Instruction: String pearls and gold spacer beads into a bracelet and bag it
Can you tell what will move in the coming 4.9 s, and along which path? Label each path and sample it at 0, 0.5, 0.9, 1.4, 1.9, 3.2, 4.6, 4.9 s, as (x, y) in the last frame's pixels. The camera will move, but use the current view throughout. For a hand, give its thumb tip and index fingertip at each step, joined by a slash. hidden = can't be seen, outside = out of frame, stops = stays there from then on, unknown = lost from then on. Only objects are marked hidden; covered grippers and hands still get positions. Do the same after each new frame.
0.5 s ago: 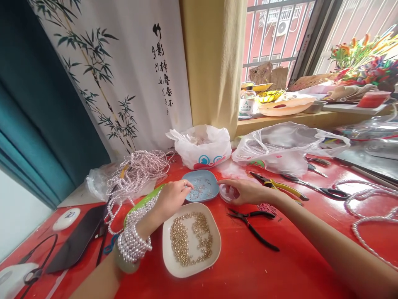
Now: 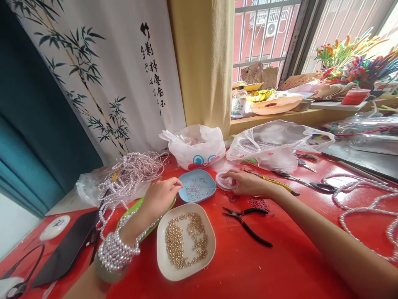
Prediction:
white plastic spool of beading wire: (226, 180) (224, 178) (227, 163) (235, 169) (238, 163) (241, 163) (208, 181) (208, 178)
left hand: (180, 185)/(182, 189) (159, 174)/(159, 174) (151, 169)/(152, 170) (141, 167)/(141, 167) (128, 167)/(128, 168) (114, 178)/(117, 181) (190, 188)/(194, 184) (191, 193)/(194, 175)
right hand: (236, 190)/(221, 179) (236, 190)/(221, 184) (237, 172)/(223, 165) (239, 172)/(233, 171) (237, 165)/(236, 164) (235, 166)/(234, 164) (217, 182)/(205, 186) (219, 188)/(207, 190)

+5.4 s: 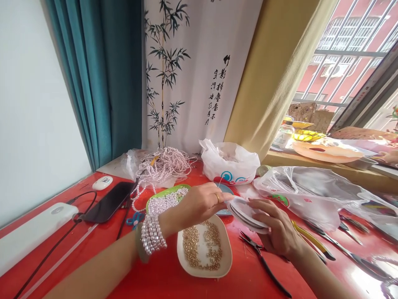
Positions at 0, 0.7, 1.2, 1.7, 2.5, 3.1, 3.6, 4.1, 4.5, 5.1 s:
white plastic spool of beading wire: (248, 214) (240, 202) (238, 204) (241, 203) (243, 215) (244, 221) (269, 196) (264, 209) hidden hidden
thin beading wire: (220, 183) hidden hidden hidden hidden hidden (231, 191) (218, 190) (231, 212) (229, 208)
left hand: (230, 205)/(233, 197) (232, 208)/(233, 197) (237, 210)/(235, 200) (233, 211)/(232, 204) (236, 211)/(242, 209) (236, 215)/(238, 221) (211, 187)/(211, 190) (185, 174)/(183, 177) (226, 209)/(225, 209) (221, 202)/(219, 205)
right hand: (257, 220)/(250, 216) (248, 205)/(244, 200) (243, 206)/(243, 200) (245, 205)/(243, 196) (252, 212)/(242, 207) (250, 222)/(241, 222) (280, 197)/(269, 193) (269, 212)/(265, 210) (255, 202)/(246, 187) (251, 215)/(241, 217)

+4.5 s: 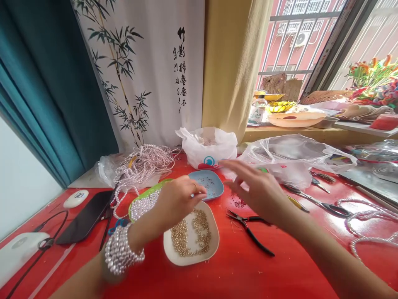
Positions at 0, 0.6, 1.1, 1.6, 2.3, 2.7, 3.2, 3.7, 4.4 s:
thin beading wire: (210, 194) (209, 191) (208, 199) (208, 198) (201, 202) (199, 205) (196, 206) stops
left hand: (204, 192)/(204, 193) (199, 187)/(199, 191) (203, 202)/(205, 203) (203, 201)/(207, 200) (191, 208)/(195, 211) (193, 215)/(197, 213) (192, 210)/(194, 211) (195, 208)/(193, 206) (194, 205)/(192, 204)
right hand: (229, 180)/(220, 167) (229, 192)/(221, 197) (219, 196)/(215, 202) (217, 197)/(212, 200) (214, 201)/(211, 210) (203, 205)/(204, 212) (201, 204)/(201, 211) (204, 213)/(204, 220) (206, 215)/(207, 221)

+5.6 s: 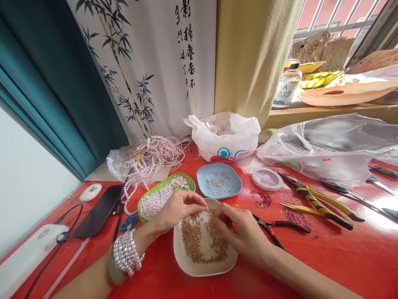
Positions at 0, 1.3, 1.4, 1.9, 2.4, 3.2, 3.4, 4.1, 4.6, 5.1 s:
thin beading wire: (210, 212) (212, 213) (212, 212) (212, 213) (213, 215) (220, 205) stops
left hand: (206, 208)/(206, 206) (176, 177)/(179, 177) (177, 177)/(179, 177) (210, 169)/(216, 171) (218, 171)/(219, 174) (215, 196)/(212, 192) (217, 199)/(214, 196) stops
right hand: (219, 218)/(219, 227) (218, 216)/(217, 223) (218, 216)/(216, 223) (220, 218)/(216, 224) (219, 219)/(217, 228) (224, 211)/(224, 223) stops

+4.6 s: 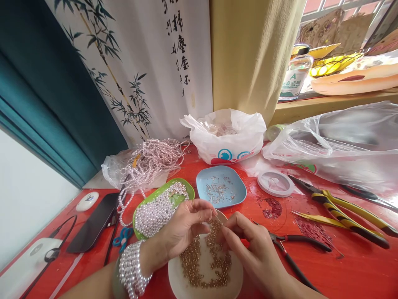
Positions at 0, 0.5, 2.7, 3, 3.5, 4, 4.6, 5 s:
thin beading wire: (219, 222) (219, 222) (217, 221) (217, 223) (209, 218) stops
left hand: (216, 212)/(213, 210) (216, 211)/(213, 210) (170, 191)/(172, 195) (182, 186)/(181, 186) (201, 200)/(196, 201) (199, 195)/(195, 199) stops

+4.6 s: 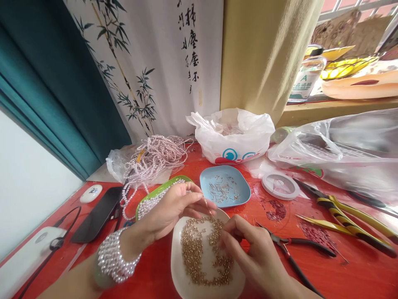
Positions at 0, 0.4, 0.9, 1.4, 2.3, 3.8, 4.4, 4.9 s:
thin beading wire: (215, 218) (214, 218) (216, 216) (223, 217) (226, 220) (216, 215) stops
left hand: (205, 193)/(201, 196) (206, 194)/(202, 197) (209, 204)/(209, 198) (230, 227)/(225, 223) (222, 224)/(226, 226) (216, 223)/(218, 226) (218, 221)/(218, 224) (219, 220)/(217, 222)
right hand: (225, 232)/(225, 246) (225, 232)/(225, 246) (223, 222)/(222, 236) (224, 220)/(219, 226) (227, 213)/(219, 218) (228, 229)/(216, 216) (232, 234)/(222, 225) (237, 231)/(232, 240)

